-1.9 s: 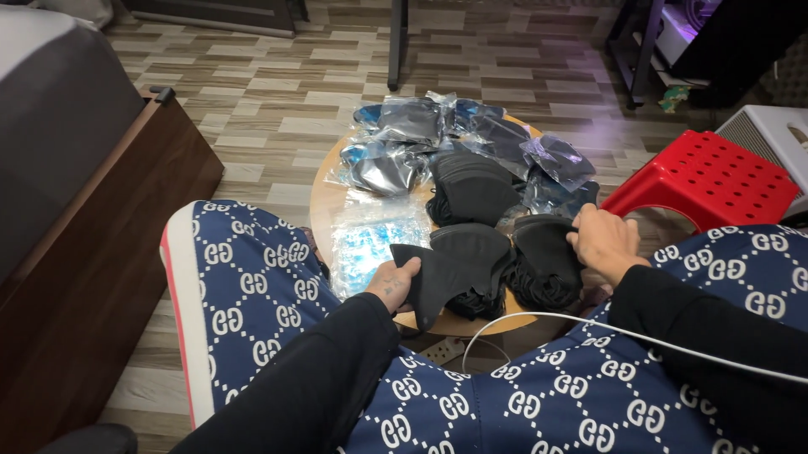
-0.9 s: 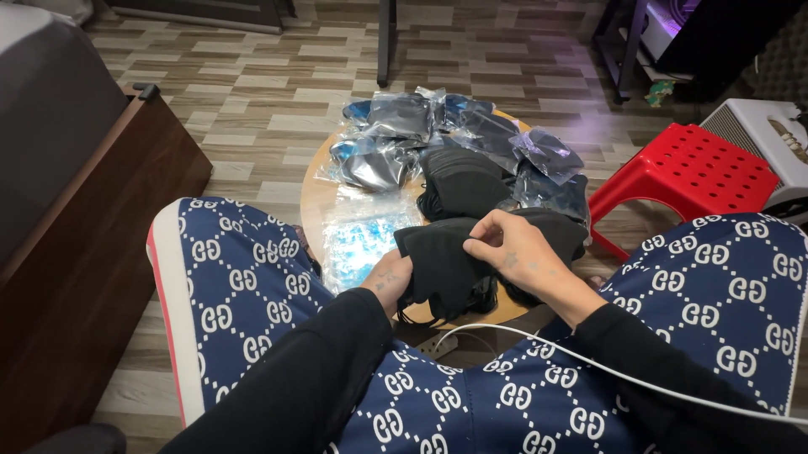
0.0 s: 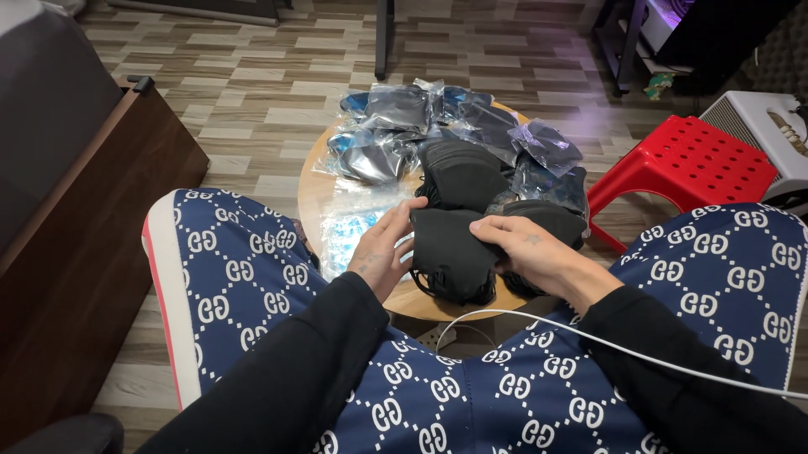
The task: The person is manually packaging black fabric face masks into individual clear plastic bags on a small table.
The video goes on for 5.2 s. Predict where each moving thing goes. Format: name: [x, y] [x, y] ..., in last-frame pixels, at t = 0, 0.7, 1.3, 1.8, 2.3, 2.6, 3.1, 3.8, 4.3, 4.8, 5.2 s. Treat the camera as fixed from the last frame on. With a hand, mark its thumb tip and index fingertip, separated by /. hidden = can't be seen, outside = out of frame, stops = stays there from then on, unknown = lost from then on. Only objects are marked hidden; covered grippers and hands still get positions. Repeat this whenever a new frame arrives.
small stack of black face masks: [448, 250] [431, 250] [424, 255] [425, 256] [423, 247] [425, 255] [432, 254] [446, 249] [436, 250] [423, 259] [421, 259]
black fabric face mask: hidden hidden [532, 228] [542, 230] [507, 239] [440, 255] [442, 254] hidden hidden hidden hidden
left hand: [404, 203]/[427, 199] [420, 225]/[413, 240] [410, 230]/[407, 246] [410, 229]/[406, 245] [412, 221]/[409, 239] [430, 229]/[426, 241] [408, 201]/[422, 230] [401, 200]/[427, 199] [425, 228]/[418, 243] [413, 235]/[404, 250] [412, 236]/[403, 251]
right hand: [473, 227]/[463, 238] [482, 220]/[485, 222] [551, 233]/[567, 207] [570, 207]/[574, 210] [526, 207]/[524, 208] [465, 243]/[468, 238] [465, 233]/[470, 233] [467, 219]/[456, 241] [474, 216]/[476, 230] [547, 236]/[559, 207] [560, 219]/[568, 211]

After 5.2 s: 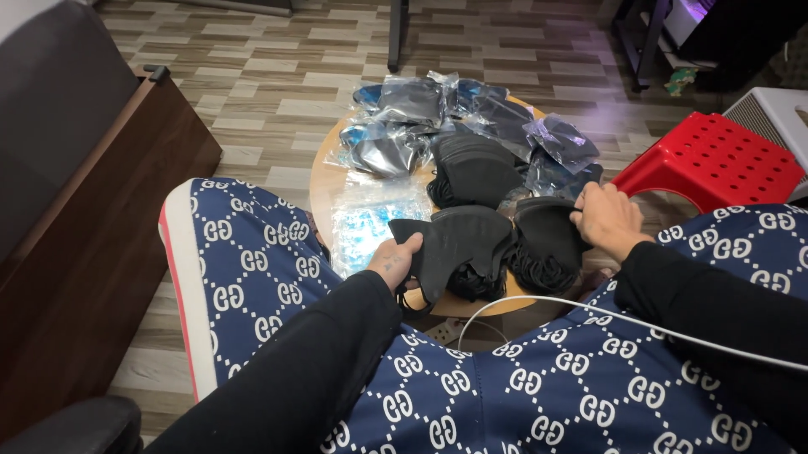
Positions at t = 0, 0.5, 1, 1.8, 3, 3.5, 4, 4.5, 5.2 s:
small stack of black face masks: [433, 255] [434, 243] [439, 248] [456, 245] [431, 250] [431, 250] [433, 250] [437, 248] [454, 247]
black fabric face mask: [548, 227] [509, 233] [453, 246] hidden hidden hidden hidden hidden hidden
black fabric face mask: hidden hidden hidden hidden [543, 228] [548, 227] [568, 214] [455, 243] hidden
left hand: [425, 232]/[415, 247] [428, 214]/[424, 232] [446, 221]/[442, 235] [429, 199]/[440, 213] [420, 224]/[413, 235] [417, 227]/[412, 238] [417, 227]/[416, 237] [437, 220]/[431, 230] [433, 206]/[436, 230]
right hand: [575, 218]/[584, 211] [531, 200]/[522, 198] [477, 224]/[483, 224] [484, 220]/[475, 233] [562, 231]/[577, 207] [576, 226]/[591, 207] [601, 193]/[601, 187] [488, 230]/[488, 224] [477, 224]/[480, 229]

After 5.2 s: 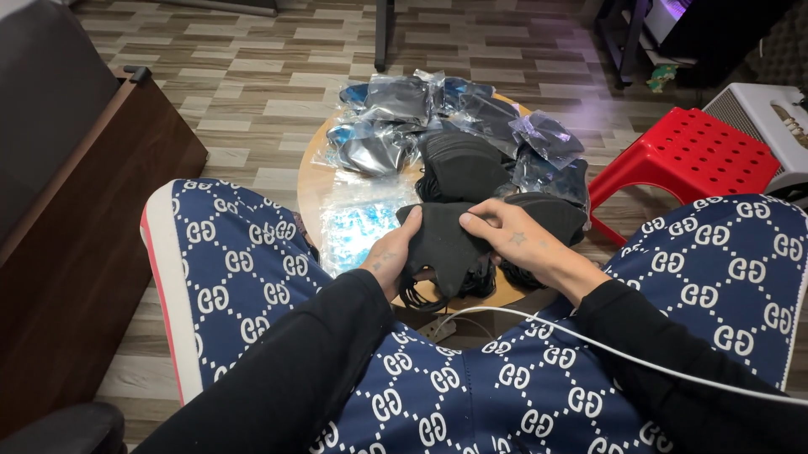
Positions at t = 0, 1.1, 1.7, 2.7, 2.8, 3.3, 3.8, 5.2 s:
small stack of black face masks: [442, 243] [420, 248] [424, 253] [422, 224] [424, 222] [435, 245] [444, 248] [422, 244]
black fabric face mask: hidden [527, 223] [527, 223] [450, 275] [430, 272] [448, 255] hidden hidden
left hand: [420, 203]/[424, 227] [406, 225]/[398, 241] [414, 227]/[404, 243] [415, 215]/[411, 231] [417, 219]/[414, 232] [425, 212]/[428, 228] [416, 197]/[430, 208] [407, 223]/[399, 236]
right hand: [464, 220]/[468, 224] [522, 226]/[526, 222] [554, 225]/[569, 200] [477, 245]/[466, 246] [460, 251]/[454, 248] [467, 237]/[476, 236] [466, 223]/[463, 232] [538, 237]/[538, 228]

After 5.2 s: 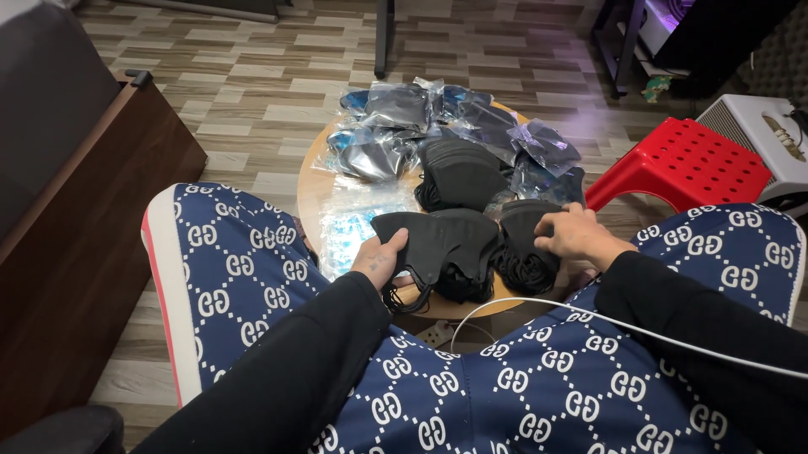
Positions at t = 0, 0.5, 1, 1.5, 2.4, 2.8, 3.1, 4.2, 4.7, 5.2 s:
small stack of black face masks: [423, 246] [425, 246] [423, 244] [422, 237] [443, 249] [451, 237] [451, 238] [425, 244] [426, 244] [425, 237]
black fabric face mask: [526, 228] [534, 229] [558, 199] [433, 254] hidden hidden hidden hidden hidden hidden
black fabric face mask: hidden hidden hidden hidden hidden hidden hidden [532, 225] [537, 226] [564, 188]
left hand: [409, 225]/[400, 238] [409, 227]/[402, 238] [402, 232]/[406, 238] [424, 220]/[419, 232] [425, 214]/[427, 230] [405, 191]/[426, 188] [407, 193]/[429, 190] [409, 225]/[404, 238] [410, 227]/[405, 238] [403, 226]/[411, 230]
right hand: [538, 240]/[537, 231] [559, 227]/[568, 212] [593, 178]/[589, 174] [461, 231]/[456, 231] [466, 225]/[472, 217] [470, 209]/[467, 232] [468, 208]/[464, 236] [555, 238]/[570, 208] [573, 211]/[577, 209] [602, 175]/[603, 171]

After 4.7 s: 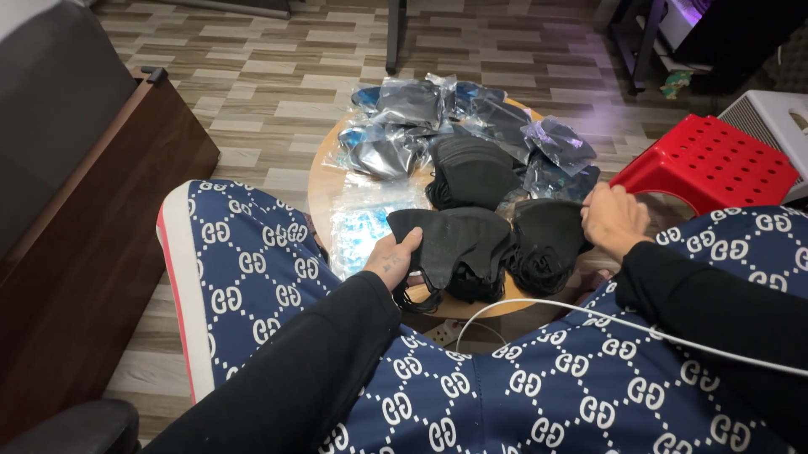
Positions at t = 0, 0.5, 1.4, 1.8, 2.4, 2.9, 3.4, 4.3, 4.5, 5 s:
small stack of black face masks: [437, 245] [436, 237] [447, 247] [458, 246] [463, 242] [463, 242] [443, 246] stops
black fabric face mask: [550, 227] [580, 189] [462, 240] [460, 242] hidden hidden hidden hidden hidden hidden
black fabric face mask: hidden hidden hidden hidden hidden hidden hidden [548, 227] [552, 227] [572, 205]
left hand: [421, 227]/[416, 238] [415, 226]/[423, 230] [429, 210]/[448, 229] [438, 207]/[442, 226] [415, 190]/[440, 189] [414, 197]/[437, 198] [431, 226]/[423, 237] [427, 227]/[419, 235] [425, 228]/[418, 235] [418, 226]/[419, 230]
right hand: [588, 212]/[592, 210] [620, 176]/[621, 172] [484, 231]/[493, 229] [483, 215]/[485, 227] [485, 207]/[469, 234] [481, 210]/[468, 234] [510, 216]/[512, 232] [580, 215]/[592, 209] [586, 207]/[590, 211] [607, 183]/[604, 182]

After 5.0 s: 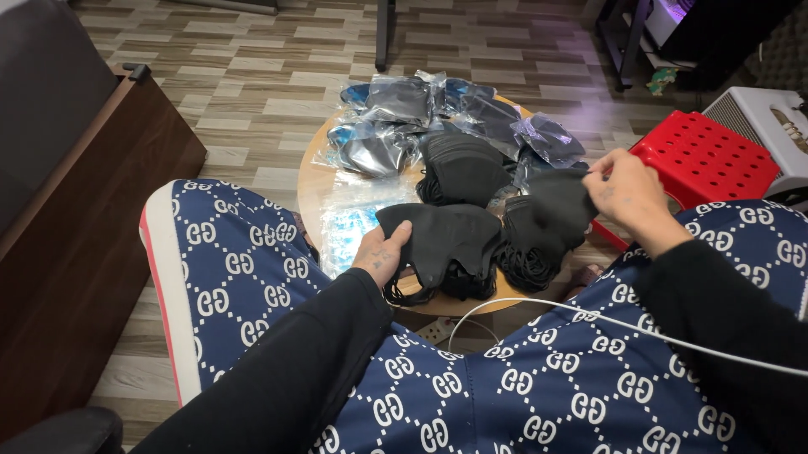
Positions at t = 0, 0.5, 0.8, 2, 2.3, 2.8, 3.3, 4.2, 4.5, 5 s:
small stack of black face masks: [428, 241] [435, 245] [441, 243] [452, 239] [446, 245] [424, 245] [425, 245] [423, 236] [433, 241] [443, 243]
black fabric face mask: [559, 202] [446, 239] [449, 239] hidden hidden hidden hidden hidden hidden hidden
black fabric face mask: hidden hidden hidden hidden hidden [529, 223] [539, 222] [445, 246] [445, 238] [449, 239]
left hand: [407, 224]/[409, 228] [426, 220]/[420, 224] [415, 204]/[417, 221] [416, 190]/[434, 199] [435, 228]/[427, 235] [409, 226]/[401, 231] [412, 227]/[404, 233] [415, 219]/[407, 223] [421, 219]/[415, 220] [416, 198]/[421, 220]
right hand: [594, 179]/[591, 179] [475, 223]/[479, 220] [474, 219]/[480, 221] [472, 203]/[471, 231] [476, 208]/[478, 229] [545, 238]/[566, 207] [567, 213]/[574, 207] [483, 222]/[470, 223] [477, 221]/[482, 217] [472, 218]/[481, 216]

